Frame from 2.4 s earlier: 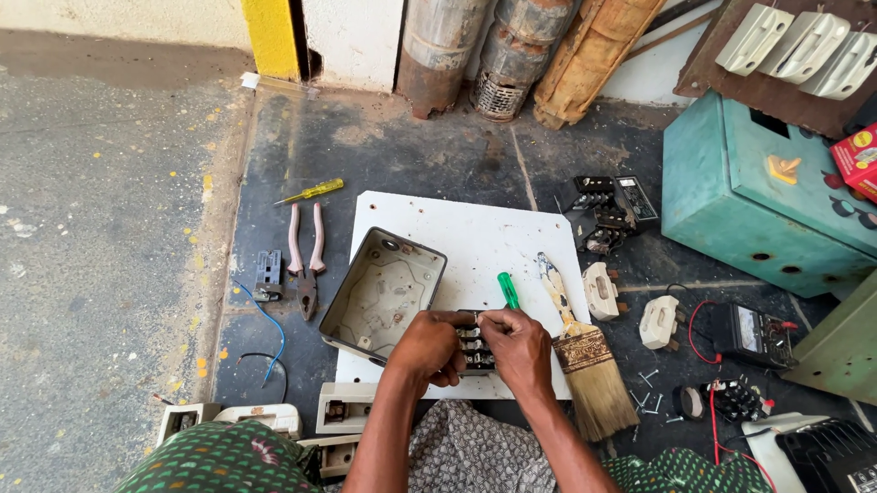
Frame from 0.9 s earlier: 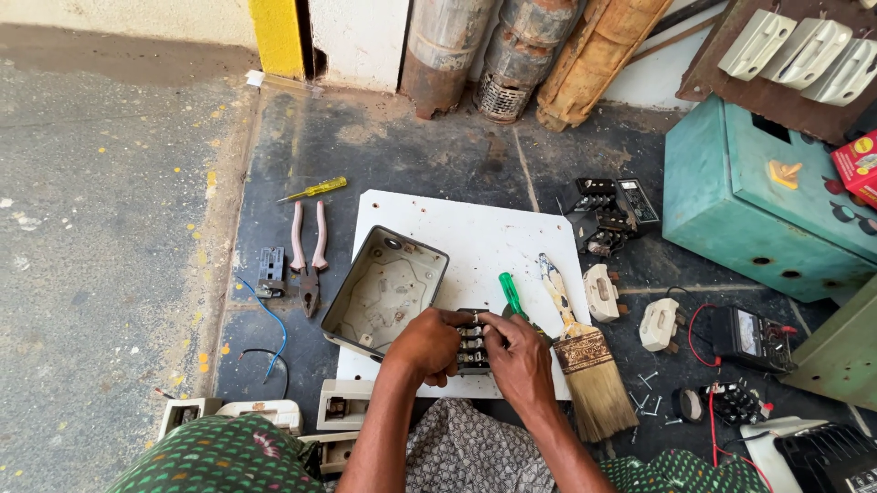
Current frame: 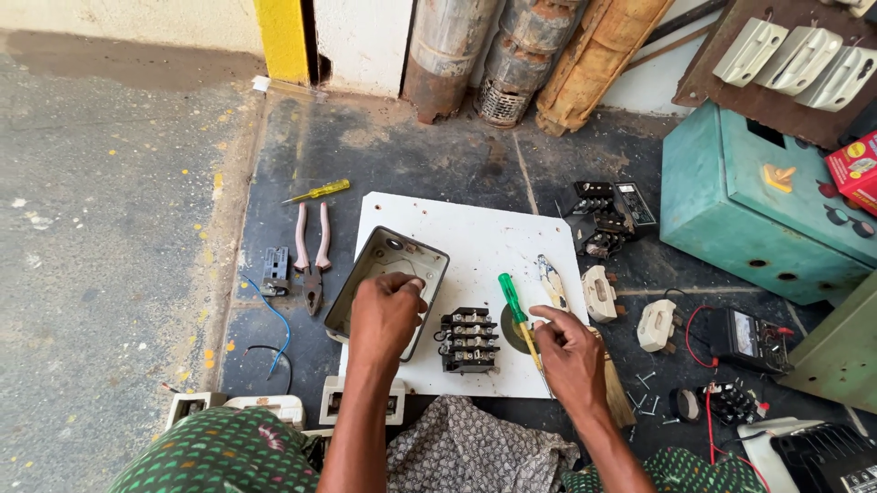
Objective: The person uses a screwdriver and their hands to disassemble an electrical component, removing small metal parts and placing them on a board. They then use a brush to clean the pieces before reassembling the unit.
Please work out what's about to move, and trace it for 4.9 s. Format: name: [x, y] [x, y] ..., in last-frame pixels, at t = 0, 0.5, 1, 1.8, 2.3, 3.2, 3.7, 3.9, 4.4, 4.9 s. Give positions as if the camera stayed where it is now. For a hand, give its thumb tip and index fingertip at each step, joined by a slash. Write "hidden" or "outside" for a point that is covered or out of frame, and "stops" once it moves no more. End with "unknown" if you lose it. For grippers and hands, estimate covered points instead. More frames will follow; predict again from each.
small metal contact strip: hidden hidden hidden [412, 279] [479, 314] [495, 329] [489, 335] [502, 337] [504, 338] [498, 334]
left hand: [414, 283]/[417, 284] [440, 348]/[436, 348] [417, 344]/[410, 341] [398, 294]/[399, 264] [475, 311]/[486, 311] [491, 333]/[501, 324] [491, 346]/[489, 345] [490, 343]/[498, 342] [497, 338]/[505, 342] [485, 335]/[497, 336]
right hand: [542, 328]/[535, 312] [450, 292]/[445, 282] [391, 262]/[389, 256] [416, 279]/[412, 281] [489, 317]/[478, 320] [507, 333]/[502, 336] [495, 338]/[494, 343] [510, 332]/[504, 343] [514, 338]/[505, 348] [519, 335]/[516, 344]

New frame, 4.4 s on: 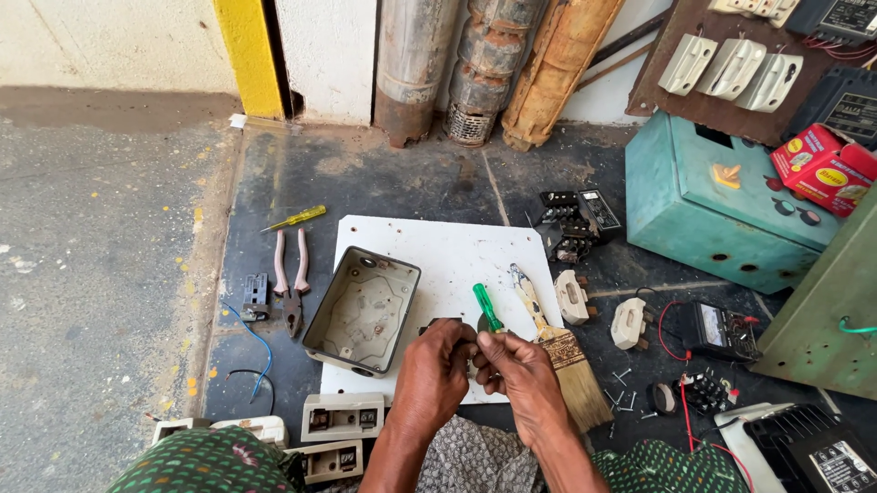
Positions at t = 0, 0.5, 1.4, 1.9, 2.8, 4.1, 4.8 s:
small metal contact strip: [473, 344] [469, 340] [462, 334] [455, 323] stops
left hand: [465, 344]/[474, 347] [455, 342]/[467, 343] [449, 345]/[456, 336] [428, 345]/[440, 323] [436, 355]/[442, 319] [436, 359]/[443, 321] [434, 362]/[443, 324]
right hand: [482, 342]/[476, 353] [487, 340]/[486, 349] [467, 342]/[466, 342] [463, 327]/[464, 321] [461, 329]/[460, 322] [453, 324]/[460, 315] [453, 326]/[456, 321]

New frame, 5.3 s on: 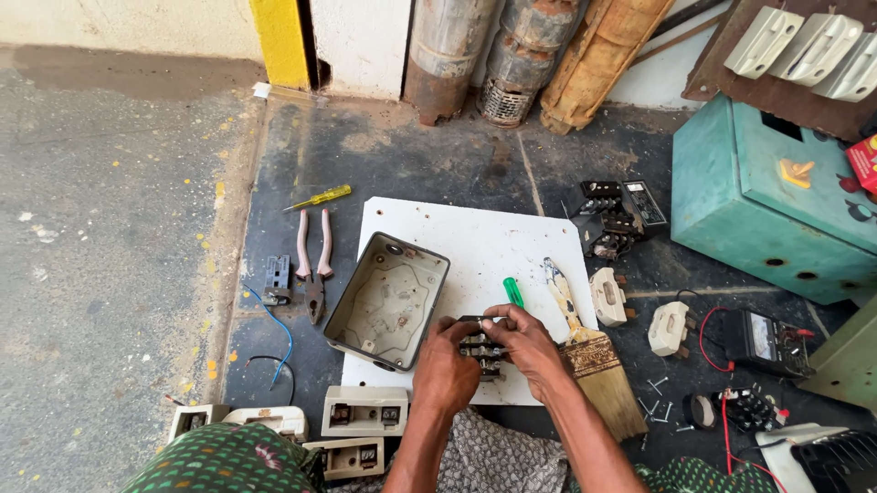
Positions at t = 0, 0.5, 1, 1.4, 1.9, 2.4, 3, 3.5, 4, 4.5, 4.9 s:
small metal contact strip: hidden hidden [402, 271] [488, 373] [506, 378] [508, 375] [508, 371] [509, 380] [502, 376] [498, 344] [489, 337]
left hand: [461, 368]/[474, 322] [344, 323]/[335, 308] [357, 312]/[359, 303] [488, 377]/[494, 366] [500, 383]/[508, 374] [501, 380]/[507, 369] [495, 381]/[506, 375] [496, 382]/[506, 379] [491, 379]/[502, 374] [462, 367]/[463, 336] [470, 375]/[474, 337]
right hand: [483, 325]/[483, 321] [415, 286]/[406, 284] [403, 276]/[405, 276] [498, 374]/[493, 369] [525, 377]/[508, 371] [521, 379]/[518, 369] [519, 378]/[511, 369] [521, 380]/[512, 380] [510, 381]/[504, 376] [506, 346]/[507, 338] [497, 341]/[497, 335]

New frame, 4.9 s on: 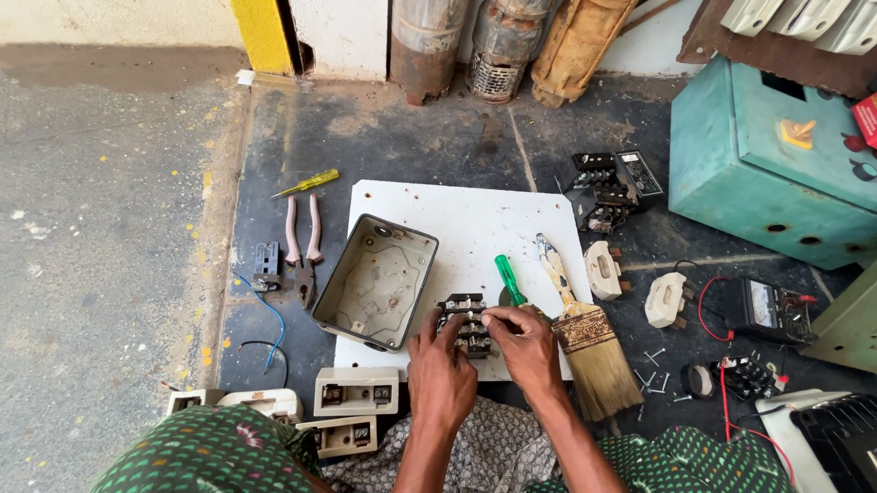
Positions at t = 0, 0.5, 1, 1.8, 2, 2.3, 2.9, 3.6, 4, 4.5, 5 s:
left hand: [458, 355]/[462, 318] [457, 355]/[462, 319] [457, 358]/[461, 315] [458, 356]/[461, 316] [457, 358]/[462, 315] [455, 360]/[462, 318] [458, 359]/[461, 318] [454, 360]/[462, 320] [452, 361]/[465, 321] [453, 362]/[466, 324] [418, 345]/[428, 326]
right hand: [486, 322]/[486, 315] [483, 321]/[483, 313] [481, 320]/[482, 308] [482, 320]/[479, 314] [477, 320]/[482, 310] [472, 320]/[480, 294] [477, 317]/[477, 296] [476, 318]/[476, 297] [475, 317]/[477, 297] [474, 320]/[479, 297] [446, 281]/[446, 274]

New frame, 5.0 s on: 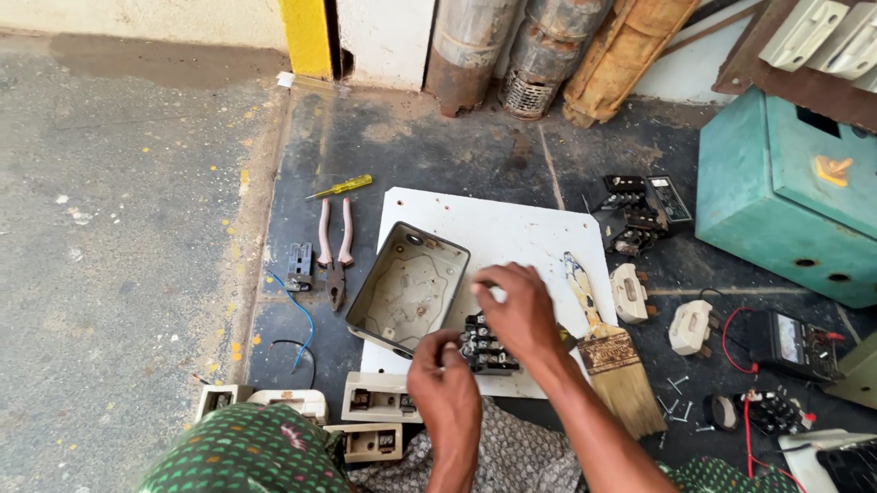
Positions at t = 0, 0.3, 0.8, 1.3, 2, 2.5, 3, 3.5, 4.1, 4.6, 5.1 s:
small metal contact strip: hidden hidden [406, 259] [528, 326] [527, 373] [534, 369] [538, 375] [534, 373] [531, 371] [526, 370] [525, 347]
left hand: [451, 353]/[460, 335] [415, 346]/[414, 335] [412, 340]/[409, 326] [467, 348]/[472, 342] [520, 375]/[526, 372] [520, 371]/[536, 372] [522, 376]/[533, 378] [517, 372]/[528, 376] [522, 369]/[532, 368] [519, 370]/[527, 370] [481, 357]/[483, 332]
right hand: [479, 291]/[479, 283] [407, 274]/[411, 270] [408, 262]/[405, 255] [534, 328]/[530, 318] [532, 383]/[526, 362] [544, 371]/[533, 374] [547, 374]/[542, 386] [545, 368]/[540, 376] [547, 369]/[535, 374] [532, 374]/[526, 376] [531, 352]/[530, 344]

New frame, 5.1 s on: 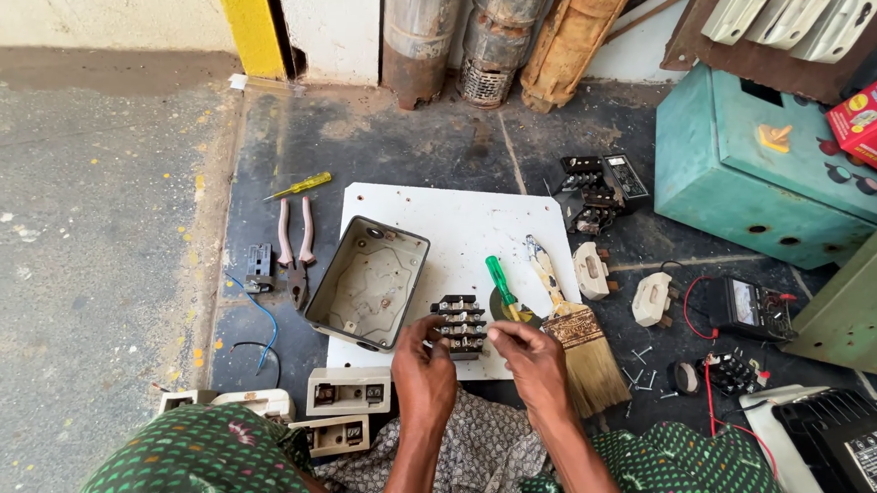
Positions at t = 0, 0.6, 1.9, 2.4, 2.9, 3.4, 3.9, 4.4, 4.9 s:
small metal contact strip: [485, 331] [470, 328] stops
left hand: [441, 343]/[443, 320] [452, 363]/[458, 330] stops
right hand: [491, 336]/[491, 329] [476, 333]/[478, 324] [477, 331]/[477, 323] [474, 331]/[478, 325] [472, 333]/[475, 323] [477, 332]/[475, 324] [474, 331]/[473, 326] [463, 330]/[479, 306] [468, 328]/[481, 308]

